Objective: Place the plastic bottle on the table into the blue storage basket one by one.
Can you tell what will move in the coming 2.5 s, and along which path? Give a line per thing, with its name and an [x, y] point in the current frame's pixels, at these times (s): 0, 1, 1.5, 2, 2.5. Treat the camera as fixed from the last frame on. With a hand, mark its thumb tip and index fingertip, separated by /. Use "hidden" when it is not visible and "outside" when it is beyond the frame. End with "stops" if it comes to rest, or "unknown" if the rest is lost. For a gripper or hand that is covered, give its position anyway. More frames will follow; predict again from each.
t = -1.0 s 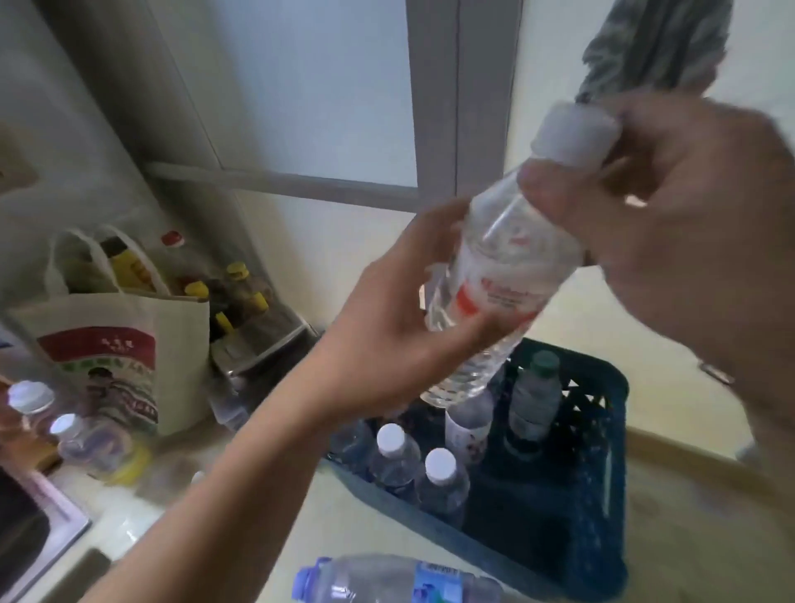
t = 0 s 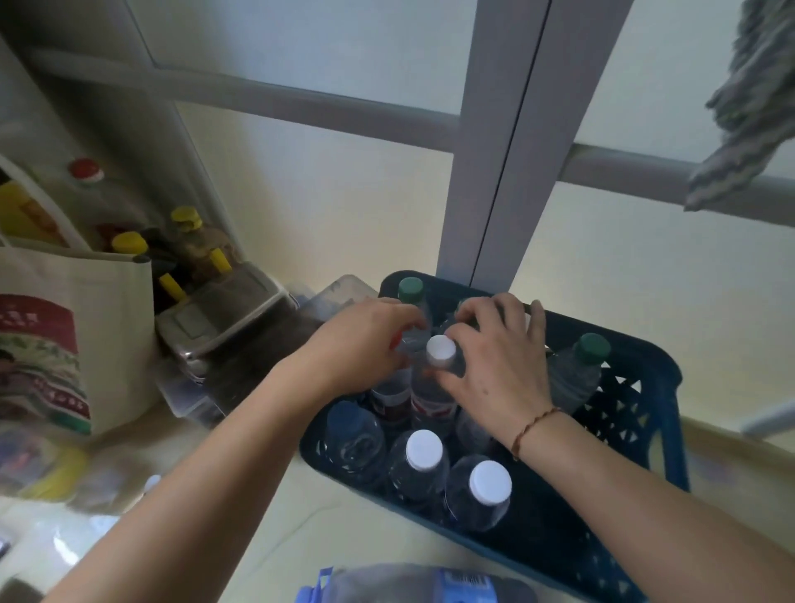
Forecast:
clear bottle with white cap and red-white label: [434, 388] [521, 415] stops
left hand: [409, 353]/[425, 321] [490, 371]/[497, 315] outside outside outside
right hand: [430, 376]/[448, 351] [531, 423]/[553, 355] outside outside outside

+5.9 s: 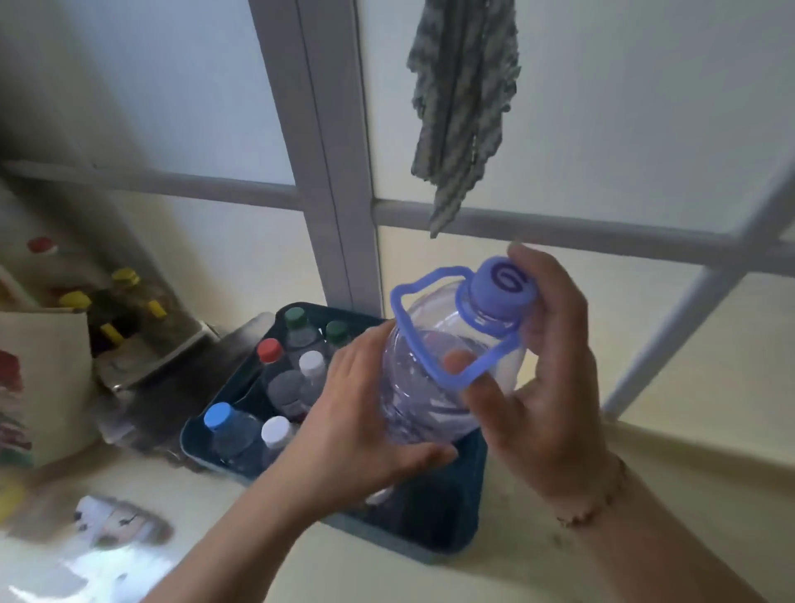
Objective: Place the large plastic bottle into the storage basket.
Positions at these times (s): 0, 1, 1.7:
large plastic bottle with purple-blue cap and handle: [447, 361] [423, 425] [421, 429]
left hand: [455, 453]/[422, 319] [436, 420]/[430, 383] [422, 419]/[434, 388]
right hand: [443, 347]/[499, 248] [400, 449]/[432, 383] [410, 448]/[435, 379]

